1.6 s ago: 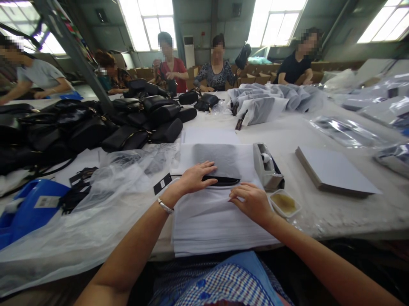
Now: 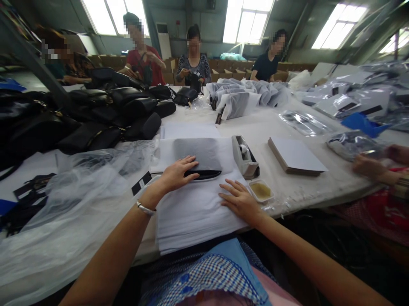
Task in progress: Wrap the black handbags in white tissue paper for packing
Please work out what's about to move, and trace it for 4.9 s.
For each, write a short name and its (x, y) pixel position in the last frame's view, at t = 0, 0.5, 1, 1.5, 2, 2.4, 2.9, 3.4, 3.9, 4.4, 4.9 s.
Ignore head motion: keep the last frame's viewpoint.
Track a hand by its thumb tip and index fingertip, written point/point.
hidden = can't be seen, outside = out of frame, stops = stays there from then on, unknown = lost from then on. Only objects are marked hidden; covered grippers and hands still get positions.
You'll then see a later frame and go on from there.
white tissue paper sheet: (198, 185) (198, 186) (198, 185) (199, 182) (200, 182) (200, 181) (200, 177) (198, 169) (199, 164) (197, 157) (197, 157)
left hand: (199, 175)/(199, 163) (199, 174)/(199, 162) (200, 175)/(198, 169) (212, 202)/(209, 186) (198, 194)/(201, 194) (201, 198)/(197, 197) (181, 197)/(192, 192) (183, 193)/(196, 178) (178, 184)/(188, 184) (185, 165)/(188, 168) (184, 160)/(180, 163)
right hand: (223, 202)/(219, 196) (222, 194)/(219, 196) (213, 206)/(214, 202) (215, 193)/(213, 195) (214, 206)/(210, 188) (211, 198)/(208, 191) (219, 191)/(207, 181) (218, 190)/(214, 190) (220, 186)/(214, 184) (211, 166)/(213, 166) (210, 158)/(210, 159)

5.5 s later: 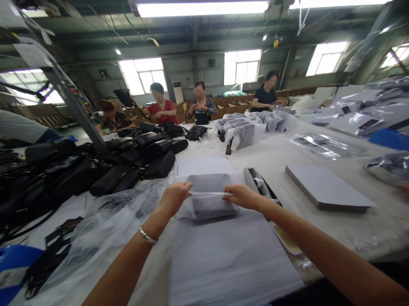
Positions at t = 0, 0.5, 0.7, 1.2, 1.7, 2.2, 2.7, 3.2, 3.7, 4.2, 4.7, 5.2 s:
piece of clear tape: hidden hidden hidden hidden (281, 209) (284, 211) (251, 199) (226, 183) (230, 181) (223, 182) (226, 189) (226, 189)
left hand: (193, 193)/(195, 188) (215, 213)/(217, 200) (218, 216)/(217, 199) stops
right hand: (224, 197)/(226, 197) (225, 191)/(227, 188) (245, 181)/(242, 179) (268, 193)/(267, 198) (282, 207)/(279, 207) (283, 208)/(285, 211) (250, 199)/(247, 199) (223, 189)/(226, 184) (231, 182)/(231, 183) (222, 189)/(221, 182) (262, 183)/(265, 182) (275, 194)/(275, 194)

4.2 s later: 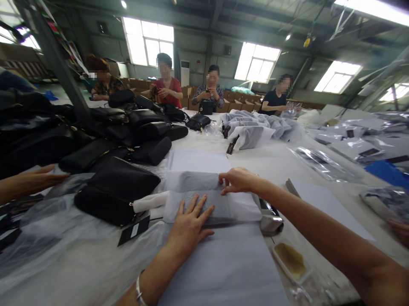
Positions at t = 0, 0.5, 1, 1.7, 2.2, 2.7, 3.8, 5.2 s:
black handbag: (204, 198) (204, 197) (203, 197) (202, 198) (203, 197) (203, 199) (203, 194) (261, 150)
white tissue paper sheet: (209, 198) (208, 199) (208, 199) (207, 200) (206, 199) (206, 199) (205, 193) (258, 147)
right hand: (222, 194)/(221, 186) (268, 196)/(269, 195) (288, 216)/(285, 215) (297, 233)/(290, 231) (239, 214)/(238, 213) (197, 196)/(202, 191) (227, 213)/(210, 196) (275, 142)/(277, 141)

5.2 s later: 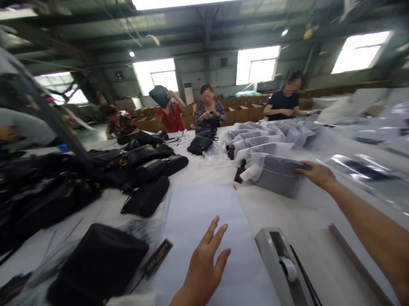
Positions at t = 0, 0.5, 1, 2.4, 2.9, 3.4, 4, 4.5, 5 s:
black handbag: (99, 265) (113, 262) (103, 274) hidden hidden (228, 290) outside (206, 261) (203, 263)
translucent plastic bag: (58, 263) (58, 263) (58, 263) outside (60, 232) (57, 240) stops
left hand: (225, 250)/(227, 225) (85, 268)/(74, 251) (33, 273)/(58, 267) outside/(104, 276) (94, 230)/(90, 225) (69, 262)/(66, 231) outside (119, 304)/(143, 264) (114, 296)/(138, 287)

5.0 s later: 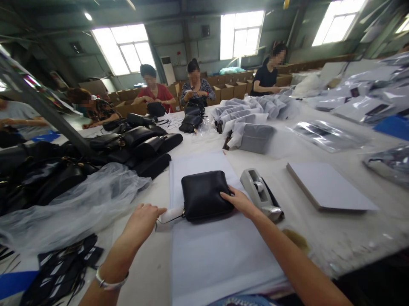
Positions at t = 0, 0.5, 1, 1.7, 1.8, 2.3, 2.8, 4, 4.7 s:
white tissue paper sheet: (217, 227) (217, 227) (217, 227) (213, 201) (213, 200) (210, 198) (214, 217) (215, 229) (215, 232)
left hand: (153, 216)/(166, 213) (210, 217)/(210, 198) (208, 216)/(210, 198) (209, 222)/(210, 199) (209, 223)/(210, 199) (190, 189)/(190, 173) (193, 184)/(196, 185) (206, 219)/(209, 205) (208, 218)/(209, 204)
right hand: (222, 193)/(221, 185) (287, 247)/(284, 231) (287, 232)/(285, 222) (212, 161)/(214, 156) (212, 160)/(213, 158) (211, 155)/(210, 155) (224, 184)/(216, 172) (243, 246)/(234, 234) (233, 249)/(232, 250)

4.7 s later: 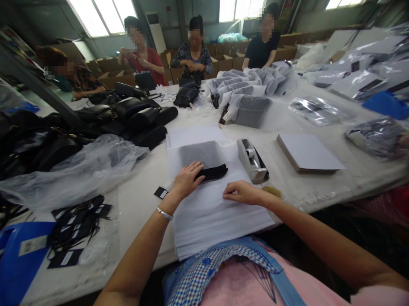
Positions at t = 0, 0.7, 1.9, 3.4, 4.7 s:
white tissue paper sheet: (210, 190) (206, 164) stops
left hand: (204, 176)/(205, 166) (196, 172)/(201, 171) (204, 166)/(207, 159) (204, 169)/(206, 158) (203, 170)/(206, 158)
right hand: (224, 197)/(223, 199) (212, 173)/(210, 155) (220, 149)/(223, 151) (277, 174)/(273, 174) (253, 155)/(255, 156)

